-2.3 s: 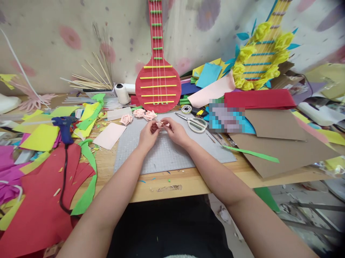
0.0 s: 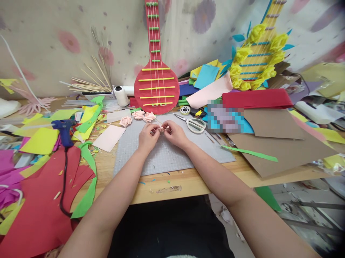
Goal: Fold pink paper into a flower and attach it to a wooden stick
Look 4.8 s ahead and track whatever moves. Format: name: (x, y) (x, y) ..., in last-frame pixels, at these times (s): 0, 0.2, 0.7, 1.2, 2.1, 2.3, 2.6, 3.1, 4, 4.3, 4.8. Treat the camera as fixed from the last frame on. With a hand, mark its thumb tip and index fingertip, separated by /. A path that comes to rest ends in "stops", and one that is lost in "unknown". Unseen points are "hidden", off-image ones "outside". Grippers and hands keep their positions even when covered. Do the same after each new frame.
pink paper flower with long petals: (161, 129) (160, 130) (161, 132) (161, 133) (160, 131) (158, 128) (158, 123) (159, 120) (155, 122) stops
thin wooden stick: hidden hidden hidden hidden (172, 124) (170, 124) (169, 127) hidden hidden hidden (169, 118)
left hand: (158, 131)/(160, 129) (159, 132)/(161, 127) (158, 133)/(161, 132) (160, 133)/(161, 128) (156, 131)/(156, 125) (156, 131)/(156, 125) (156, 130)/(157, 125) (156, 123)/(154, 127) (158, 125)/(156, 123) stops
right hand: (166, 131)/(162, 129) (165, 133)/(161, 130) (167, 132)/(163, 131) (166, 133)/(164, 131) (166, 126)/(169, 121) (165, 129)/(170, 121) (165, 129)/(167, 127) (169, 126)/(165, 124) (164, 127)/(162, 119) (166, 125)/(166, 119) (166, 125)/(167, 122)

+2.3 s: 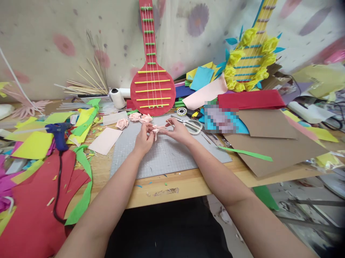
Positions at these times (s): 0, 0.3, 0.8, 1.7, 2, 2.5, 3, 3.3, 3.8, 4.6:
pink paper flower with long petals: (155, 130) (155, 125) (156, 122) (152, 124) (152, 124) (152, 122) (152, 123) (152, 122) (148, 124) (152, 123)
thin wooden stick: (167, 125) (166, 129) hidden hidden hidden (165, 119) (165, 121) (164, 120) (152, 132) (157, 131)
left hand: (152, 133)/(152, 127) (153, 132)/(154, 127) (153, 125)/(151, 129) (155, 127)/(153, 125) (155, 127)/(153, 127) (155, 127)/(153, 127) (154, 125)/(151, 123) (153, 126)/(154, 127) (147, 127)/(148, 126) (156, 130)/(155, 126)
right hand: (162, 131)/(166, 122) (162, 131)/(164, 129) (166, 127)/(162, 126) (160, 129)/(159, 121) (163, 126)/(162, 121) (162, 127)/(163, 124) (163, 127)/(164, 127) (160, 126)/(163, 123) (155, 134)/(151, 134) (158, 131)/(158, 133)

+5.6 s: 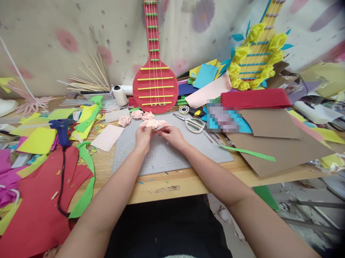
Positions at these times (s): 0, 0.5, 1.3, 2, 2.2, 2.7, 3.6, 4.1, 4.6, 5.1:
right hand: (158, 132)/(156, 133) (158, 134)/(160, 132) (158, 133)/(162, 132) (159, 134)/(164, 137) (159, 134)/(164, 137) (160, 132)/(163, 136) (162, 130)/(163, 135) (163, 127)/(163, 134) (160, 128)/(162, 135) (160, 129)/(160, 137)

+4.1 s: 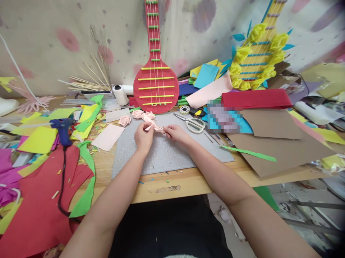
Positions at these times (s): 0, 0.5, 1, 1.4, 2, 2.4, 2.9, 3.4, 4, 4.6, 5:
thin wooden stick: (161, 130) (160, 130) (159, 131) (159, 129) (160, 128) (160, 128) (157, 130) (155, 131) (153, 131) (158, 129) (157, 130)
left hand: (153, 126)/(152, 126) (150, 126)/(150, 125) (152, 125)/(150, 125) (151, 125)/(150, 126) (153, 127)/(151, 127) (152, 125)/(150, 127) (152, 124)/(147, 127) (149, 124)/(146, 127) (144, 124)/(144, 127) (150, 125)/(148, 126) (150, 125)/(149, 125)
right hand: (163, 127)/(164, 134) (160, 128)/(162, 135) (160, 128)/(161, 136) (160, 128)/(162, 135) (162, 127)/(166, 133) (161, 127)/(165, 134) (158, 130)/(160, 134) (155, 132)/(158, 133) (154, 134)/(157, 133) (159, 129)/(162, 131) (159, 129)/(160, 135)

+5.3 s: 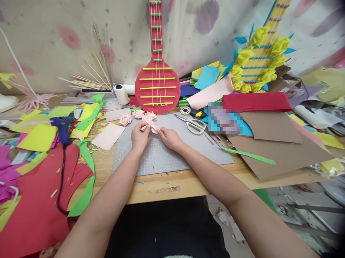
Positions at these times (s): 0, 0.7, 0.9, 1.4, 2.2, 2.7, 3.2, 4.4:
thin wooden stick: (157, 132) (157, 133) (160, 142) (162, 146) (157, 133) (156, 132) (154, 131) (157, 131)
right hand: (158, 131)/(159, 136) (156, 134)/(158, 137) (154, 136)/(158, 139) (156, 140)/(160, 142) (158, 133)/(158, 138) (156, 135)/(158, 136) (155, 135)/(157, 136) (158, 132)/(159, 138)

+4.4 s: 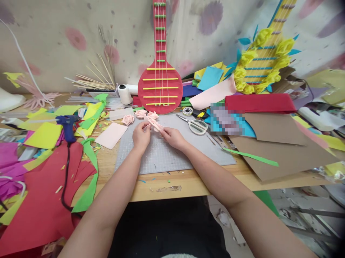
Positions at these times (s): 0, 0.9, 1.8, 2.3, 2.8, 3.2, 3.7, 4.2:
pink paper flower with long petals: (153, 124) (153, 126) (148, 121) (157, 125) (162, 124) stops
thin wooden stick: (159, 131) (156, 133) (169, 126) (166, 126) (170, 124) stops
left hand: (149, 126)/(151, 125) (150, 128)/(150, 128) (144, 124)/(144, 123) (153, 128)/(151, 122) (156, 130)/(156, 121) (162, 132)/(162, 124) (161, 130)/(160, 125) (160, 129)/(159, 123)
right hand: (160, 131)/(161, 137) (157, 135)/(151, 130) (166, 128)/(168, 131) (161, 132)/(164, 133) (165, 129)/(168, 131) stops

